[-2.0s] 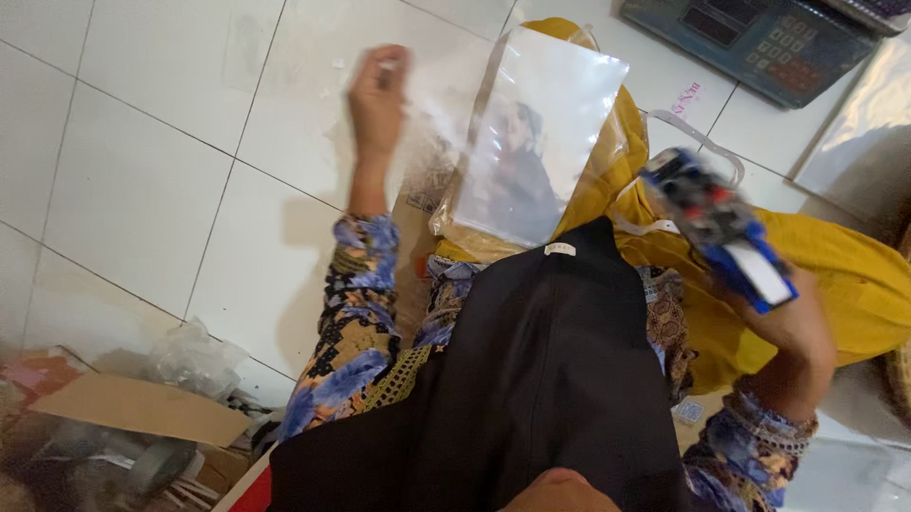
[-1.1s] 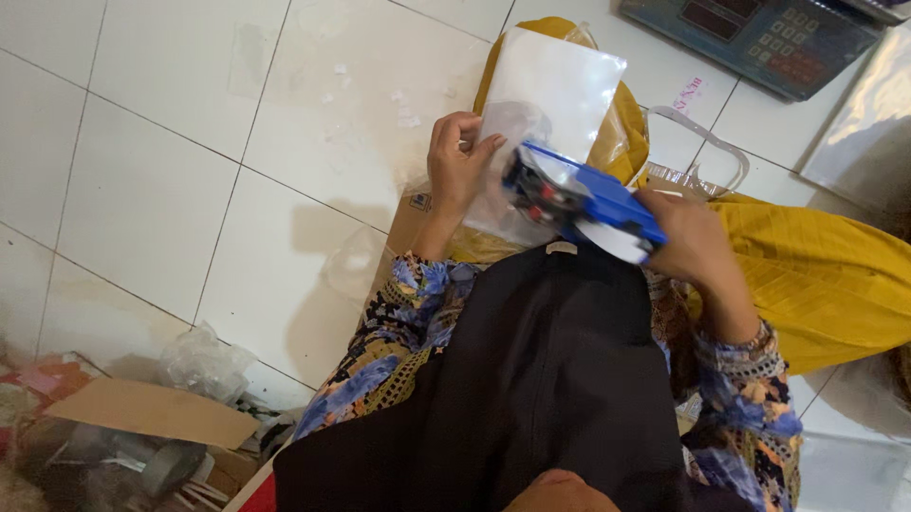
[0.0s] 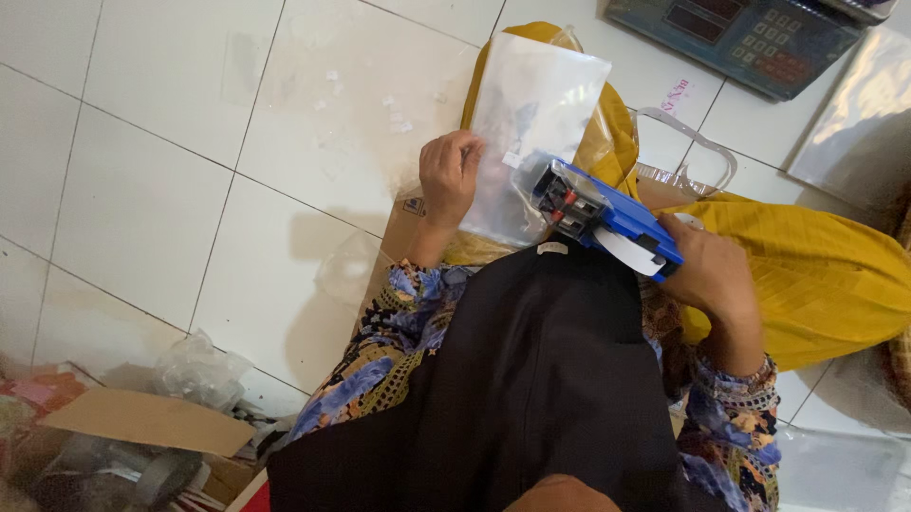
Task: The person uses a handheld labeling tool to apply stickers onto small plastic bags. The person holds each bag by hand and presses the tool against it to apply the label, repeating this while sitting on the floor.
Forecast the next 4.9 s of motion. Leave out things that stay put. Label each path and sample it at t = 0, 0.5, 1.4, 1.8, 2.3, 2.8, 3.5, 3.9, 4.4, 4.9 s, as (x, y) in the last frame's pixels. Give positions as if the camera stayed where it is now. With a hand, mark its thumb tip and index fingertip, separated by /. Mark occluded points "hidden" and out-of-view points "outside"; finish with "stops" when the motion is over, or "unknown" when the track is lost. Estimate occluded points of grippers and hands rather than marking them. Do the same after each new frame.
blue handheld label gun: (604, 216) (698, 217) (574, 200) (659, 224) (733, 222) (627, 232) (649, 215) (719, 200) (572, 205) (652, 230)
clear plastic bag: (530, 139) (370, 92) hidden hidden hidden hidden hidden hidden hidden hidden
clear plastic bag: hidden (525, 141) (536, 137) (534, 138) (421, 111) hidden hidden hidden hidden hidden
clear plastic bag: hidden hidden hidden hidden (527, 136) (529, 137) (528, 138) (377, 105) hidden hidden
left hand: (484, 144)/(474, 140) (334, 96)/(305, 76) (486, 156)/(467, 123) (480, 153)/(470, 141) (365, 113)/(357, 102) (483, 154)/(465, 132) (475, 152)/(470, 146) (360, 119)/(319, 107) (489, 160)/(467, 137) (486, 156)/(469, 139)
right hand: (648, 260)/(656, 222) (676, 274)/(684, 240) (630, 249)/(638, 208) (697, 276)/(717, 242) (674, 268)/(694, 236) (645, 264)/(652, 223) (685, 266)/(707, 233) (672, 265)/(683, 229) (612, 238)/(624, 210) (695, 277)/(703, 239)

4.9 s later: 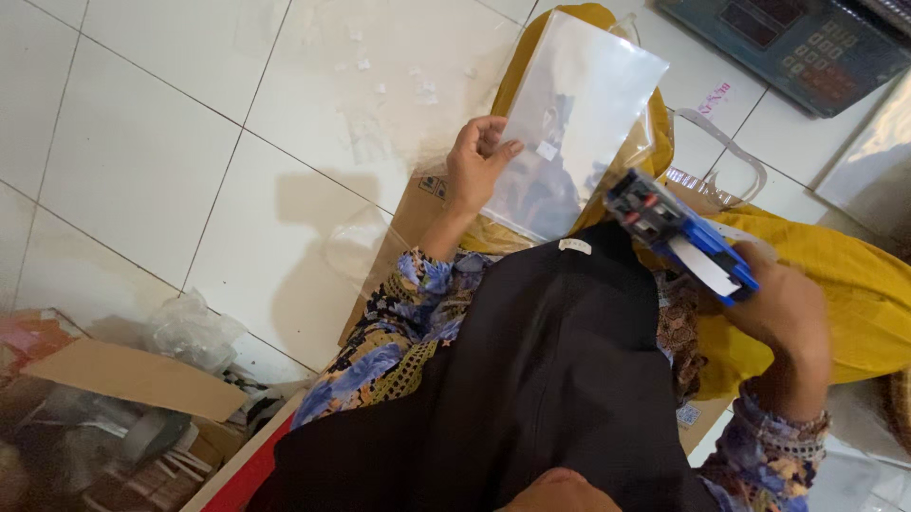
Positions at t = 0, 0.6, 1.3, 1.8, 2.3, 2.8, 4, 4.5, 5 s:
blue handheld label gun: (679, 236) (685, 236) (779, 250) (655, 216) (646, 210) (746, 213) (607, 197) (705, 240) (696, 228)
clear plastic bag: (572, 128) (570, 127) (411, 84) hidden hidden hidden hidden hidden hidden
left hand: (518, 143)/(502, 123) (516, 143)/(501, 140) (395, 100)/(369, 79) (513, 143)/(498, 123) (513, 143)/(502, 140) (492, 132)/(495, 127) (519, 138)/(504, 120) stops
right hand: (718, 287)/(730, 250) (702, 280)/(723, 254) (703, 277)/(718, 242) (667, 263)/(676, 220) (688, 254)/(704, 222) (717, 277)/(726, 252) (650, 246)/(670, 213) (733, 295)/(752, 259) (720, 279)/(738, 250)

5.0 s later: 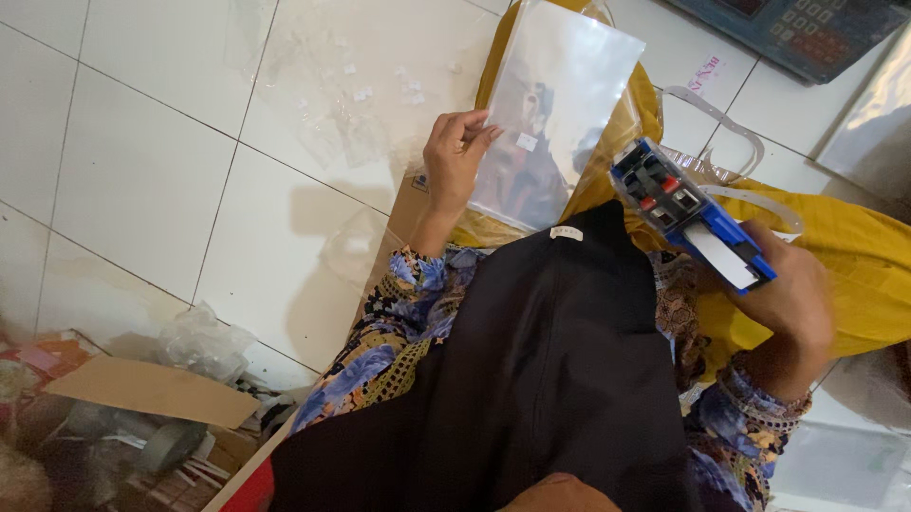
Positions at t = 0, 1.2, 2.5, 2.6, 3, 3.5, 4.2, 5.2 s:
blue handheld label gun: (689, 213) (712, 221) (728, 207) (720, 206) (717, 207) (709, 203) (716, 199) (710, 212)
left hand: (497, 130)/(485, 112) (446, 119)/(437, 105) (500, 130)/(489, 111) (496, 131)/(490, 115) (482, 124)/(476, 123) (470, 118)/(458, 106) (477, 127)/(471, 128) (502, 113)/(493, 98)
right hand: (716, 263)/(734, 233) (687, 257)/(702, 222) (724, 268)/(750, 241) (726, 267)/(745, 237) (722, 268)/(732, 245) (705, 264)/(719, 243) (711, 260)/(721, 244) (695, 270)/(708, 236)

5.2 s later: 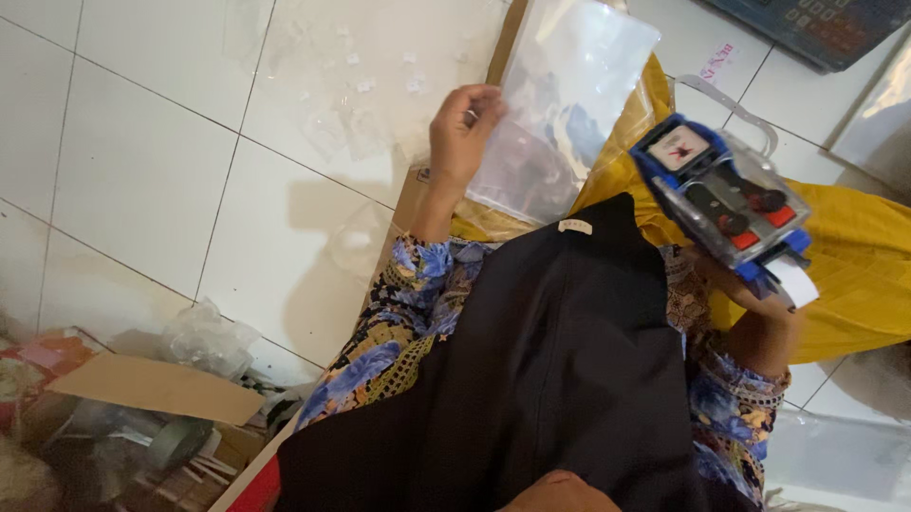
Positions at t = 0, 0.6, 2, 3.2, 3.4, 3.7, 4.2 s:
blue handheld label gun: (720, 203) (646, 193) (686, 222) (702, 211) (699, 213) (701, 210) (719, 208)
clear plastic bag: (561, 108) (569, 109) (568, 105) (562, 111) (563, 114) (566, 109) (496, 86)
left hand: (505, 103)/(497, 88) (516, 111)/(508, 96) (518, 127)/(498, 103) (541, 60)/(530, 12) (571, 30)/outside (562, 22)/outside outside
right hand: (704, 263)/(718, 228) (665, 242)/(673, 195) (676, 255)/(693, 214) (726, 270)/(755, 239) (726, 271)/(749, 241) (729, 268)/(748, 239) (738, 270)/(752, 236)

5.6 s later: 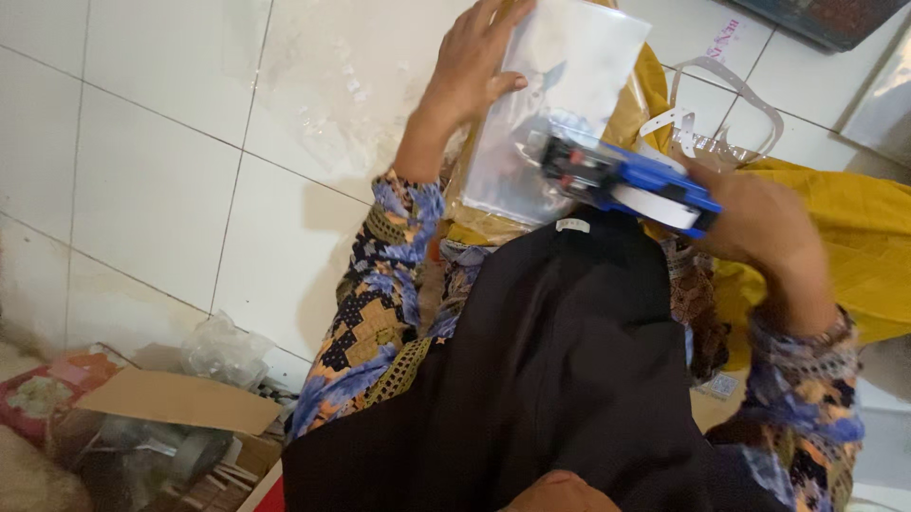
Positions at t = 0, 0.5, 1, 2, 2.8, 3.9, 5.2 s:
blue handheld label gun: (623, 179) (693, 209) (690, 206) (710, 199) (702, 195) (698, 192) (695, 192)
clear plastic bag: (555, 110) (554, 108) (553, 110) (547, 105) (540, 102) (377, 60) hidden
left hand: (523, 83)/(526, 5) (537, 55)/outside (536, 48)/outside (479, 52)/(486, 51) (463, 52)/(465, 32) (308, 56)/(300, 72) (491, 90)/(484, 84)
right hand: (687, 223)/(693, 184) (740, 268)/(756, 226) (735, 263)/(749, 225) (744, 257)/(760, 223) (734, 251)/(752, 221) stops

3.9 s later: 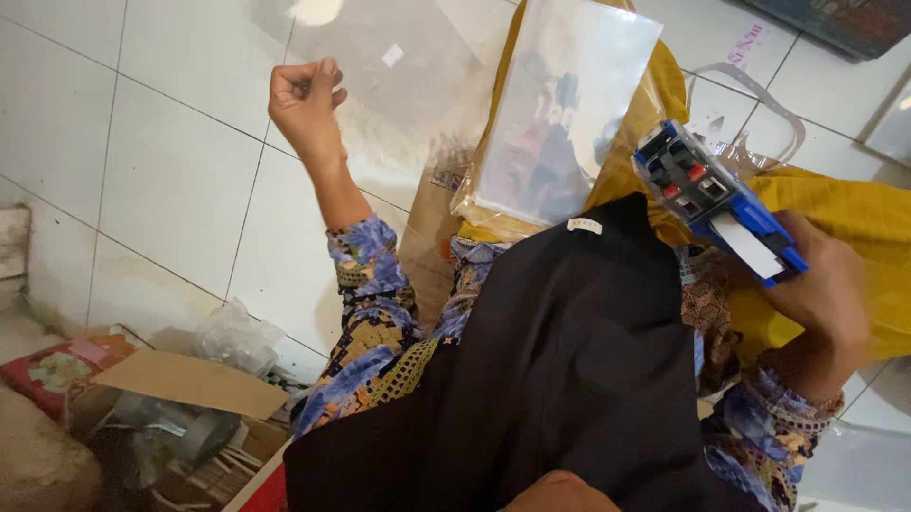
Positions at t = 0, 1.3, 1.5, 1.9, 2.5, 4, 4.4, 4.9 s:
blue handheld label gun: (715, 201) (711, 200) (708, 201) (709, 201) (710, 200) (774, 236) (653, 182) (688, 187)
clear plastic bag: (565, 110) (568, 109) (568, 109) (570, 111) (569, 112) (555, 125) (553, 126) (553, 132)
left hand: (329, 59)/(321, 75) (507, 95)/(500, 88) (510, 92)/(506, 84) (515, 73)/(502, 92) (502, 74)/(504, 86) (533, 128)/(521, 110) (524, 109)/(520, 109) (523, 107)/(519, 106)
right hand: (750, 259)/(769, 229) (749, 257)/(771, 231) (745, 259)/(767, 226) (749, 257)/(770, 231) (749, 256)/(769, 229) (724, 262)/(728, 225) (674, 230)/(682, 191) (738, 239)/(760, 203)

